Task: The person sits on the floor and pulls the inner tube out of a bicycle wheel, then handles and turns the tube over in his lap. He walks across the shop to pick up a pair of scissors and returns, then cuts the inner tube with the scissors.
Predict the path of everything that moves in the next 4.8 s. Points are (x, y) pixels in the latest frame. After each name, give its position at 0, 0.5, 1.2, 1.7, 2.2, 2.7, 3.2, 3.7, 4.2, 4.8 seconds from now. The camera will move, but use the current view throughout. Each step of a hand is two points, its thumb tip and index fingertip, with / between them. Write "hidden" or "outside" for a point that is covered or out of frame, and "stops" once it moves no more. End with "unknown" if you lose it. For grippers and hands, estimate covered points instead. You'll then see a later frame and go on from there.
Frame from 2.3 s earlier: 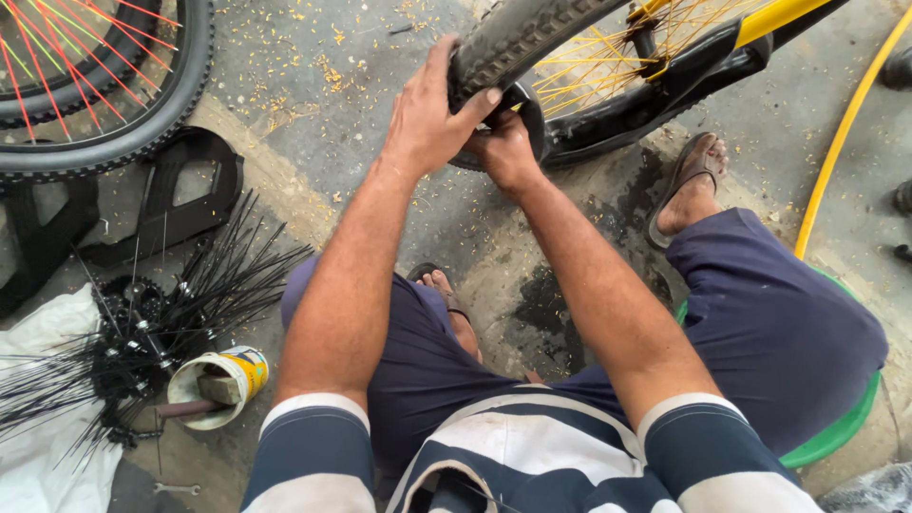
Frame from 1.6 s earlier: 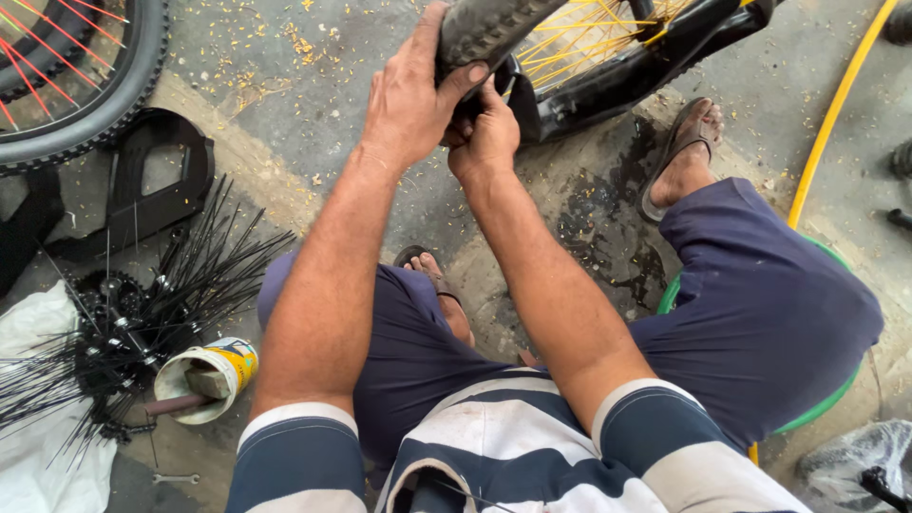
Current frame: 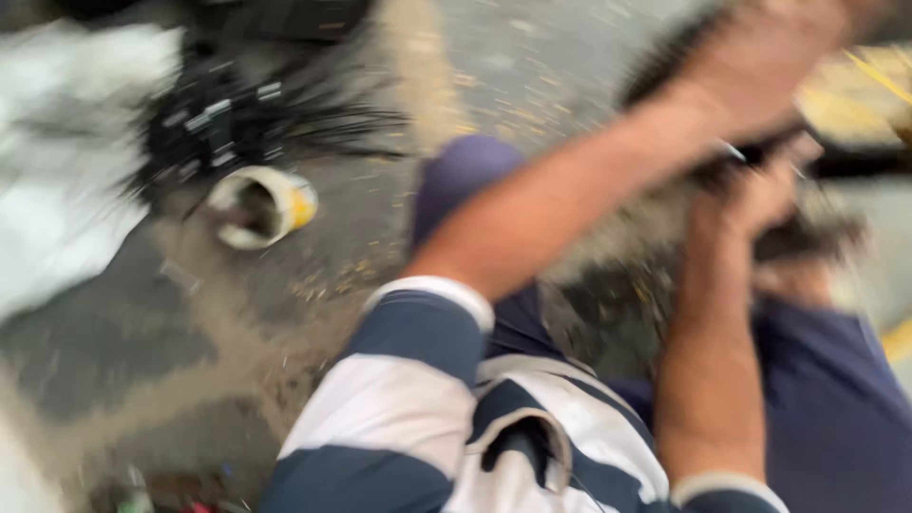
black inner tube: (777, 154) (763, 168) (884, 202) (827, 199) (758, 209) (659, 266) (747, 225) (721, 208) (797, 173) (668, 259)
bicycle wheel with yellow spokes: (826, 78) (787, 87) (730, 99) (722, 140) stops
right hand: (825, 137)/(763, 134) (845, 201)/(794, 199) outside (897, 182)/(830, 203) outside/(885, 199) (796, 157)/(796, 163) unknown

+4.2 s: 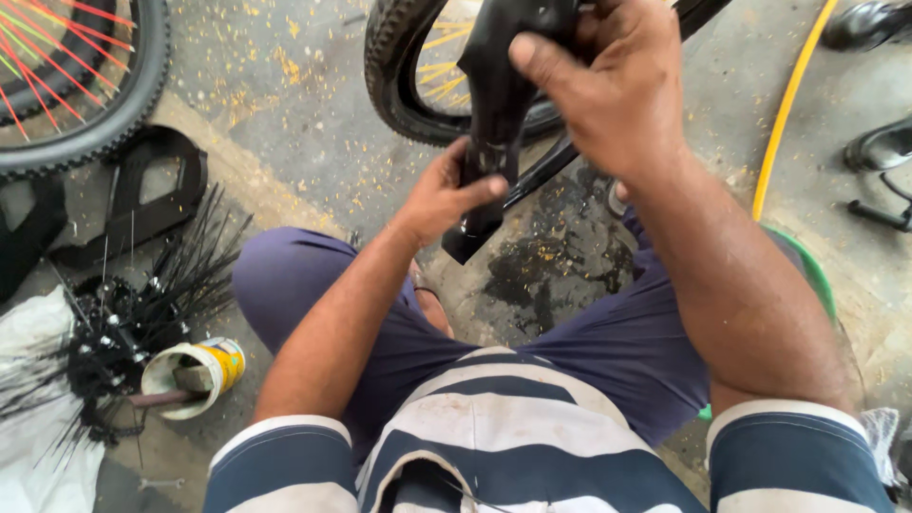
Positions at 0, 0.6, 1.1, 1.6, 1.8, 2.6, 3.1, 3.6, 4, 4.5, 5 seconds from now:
black inner tube: (499, 114) (518, 203) (506, 198) (510, 198) (509, 200) (502, 200) (507, 202) (499, 191) (495, 187) stops
left hand: (492, 179)/(498, 146) (515, 276)/(521, 225) (513, 268)/(508, 213) (508, 270)/(505, 222) (505, 259)/(507, 226) (501, 256)/(502, 215) (505, 252)/(509, 228) (455, 198)/(491, 192) (453, 199)/(482, 190) (449, 194)/(480, 186) (445, 194)/(479, 184)
right hand: (521, 44)/(532, 15) (533, 141)/(545, 124) (521, 175)/(547, 174) (528, 212)/(527, 207) (528, 213)/(529, 209) (524, 217)/(525, 208) (516, 236)/(524, 204) (513, 239)/(522, 207) (511, 234)/(520, 205) (531, 201)/(524, 209) (543, 190)/(524, 208)

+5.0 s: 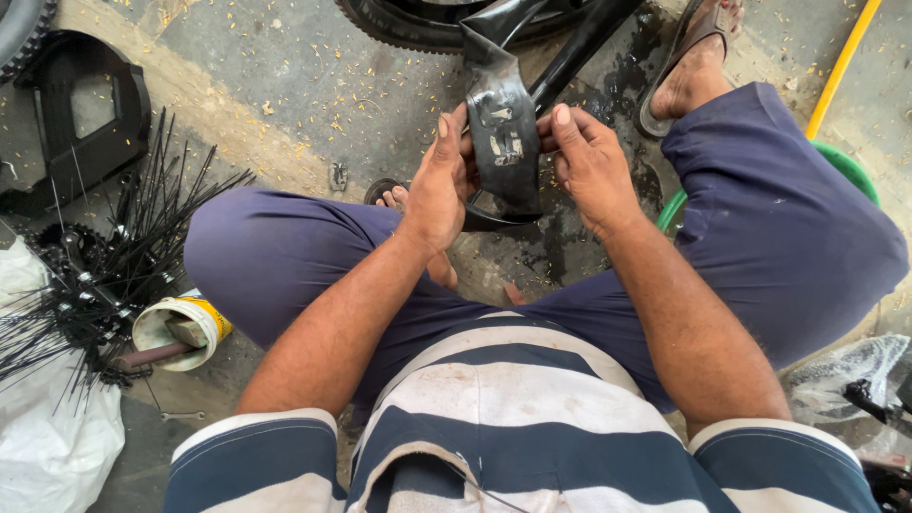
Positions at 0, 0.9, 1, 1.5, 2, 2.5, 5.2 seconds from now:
black inner tube: (503, 135) (499, 158) (495, 158) (472, 156) stops
left hand: (437, 121)/(480, 99) (460, 98)/(442, 119) (453, 95)/(432, 111) (484, 84)/(523, 106) (408, 114)/(405, 134) (380, 102)/(365, 125) (210, 304)/(194, 297)
right hand: (563, 109)/(537, 132) (574, 93)/(543, 108) (598, 77)/(540, 105) (606, 105)/(514, 111) (533, 121)/(526, 114) (513, 116)/(507, 112) unknown

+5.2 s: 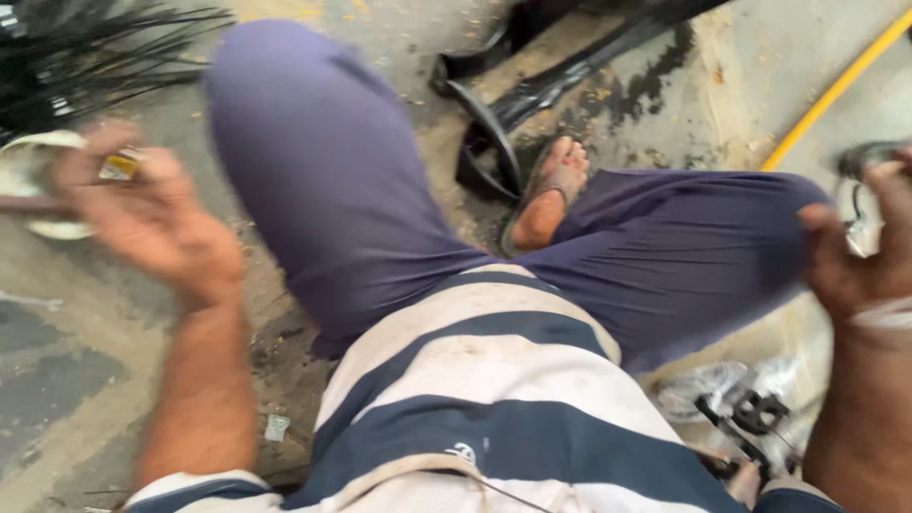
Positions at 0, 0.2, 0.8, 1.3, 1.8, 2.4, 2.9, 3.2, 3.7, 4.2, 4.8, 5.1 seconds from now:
left hand: (170, 161)/(143, 145) (238, 86)/(183, 57) (361, 82)/(295, 81) (383, 323)/(348, 328) outside outside outside outside outside outside outside outside

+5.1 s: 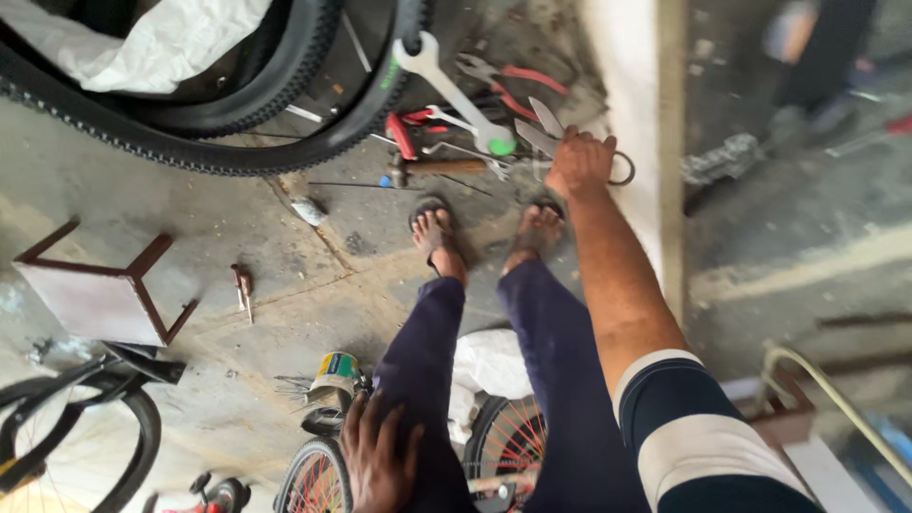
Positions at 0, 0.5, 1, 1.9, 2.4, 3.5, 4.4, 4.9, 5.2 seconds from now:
large metal scissors: (567, 143) (575, 462) outside outside outside hidden hidden hidden hidden
left hand: (417, 430)/(398, 408) (528, 422)/(532, 407) outside outside outside unknown
right hand: (558, 159)/(571, 129) (558, 434)/(538, 436) outside outside outside unknown

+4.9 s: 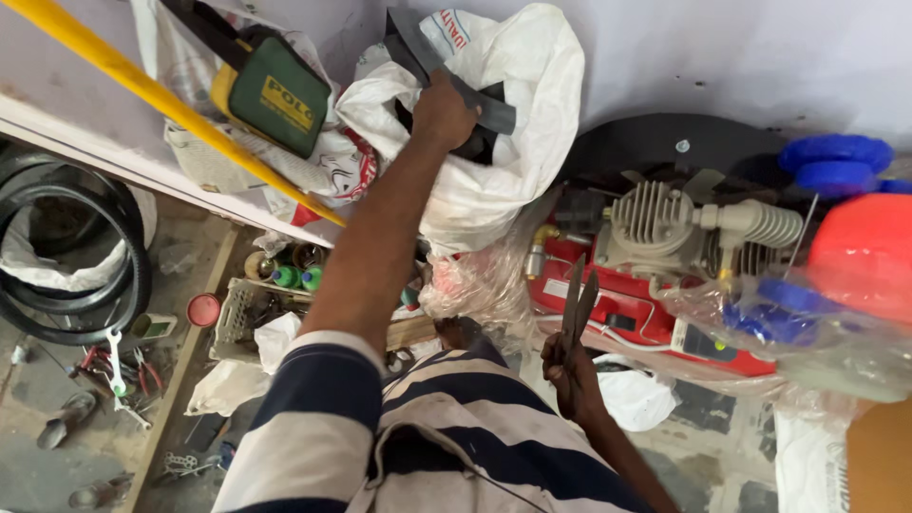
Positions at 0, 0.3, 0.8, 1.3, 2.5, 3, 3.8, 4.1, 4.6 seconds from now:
large metal scissors: (573, 328) (586, 314) (563, 271) (480, 265) (414, 250) (419, 248) (364, 285) (277, 367) outside
long grey-black rubber strip: (453, 83) (449, 81) (358, 153) (364, 173) (379, 173) (379, 171) (369, 137) (369, 137) hidden
small grey rubber piece: hidden hidden hidden hidden hidden hidden (317, 336) (278, 443) outside
left hand: (477, 107)/(441, 78) (455, 96)/(428, 84) (367, 217)/(359, 189) (354, 253)/(349, 234) (359, 247)/(357, 244) (359, 249)/(357, 246) (309, 331)/(298, 326) (247, 445)/(251, 430) outside
right hand: (548, 367)/(547, 344) (564, 351)/(555, 334) (567, 325)/(542, 301) (502, 296)/(487, 279) (428, 276)/(428, 265) (437, 282)/(448, 266) (372, 347)/(374, 327) (301, 436)/(296, 409) outside

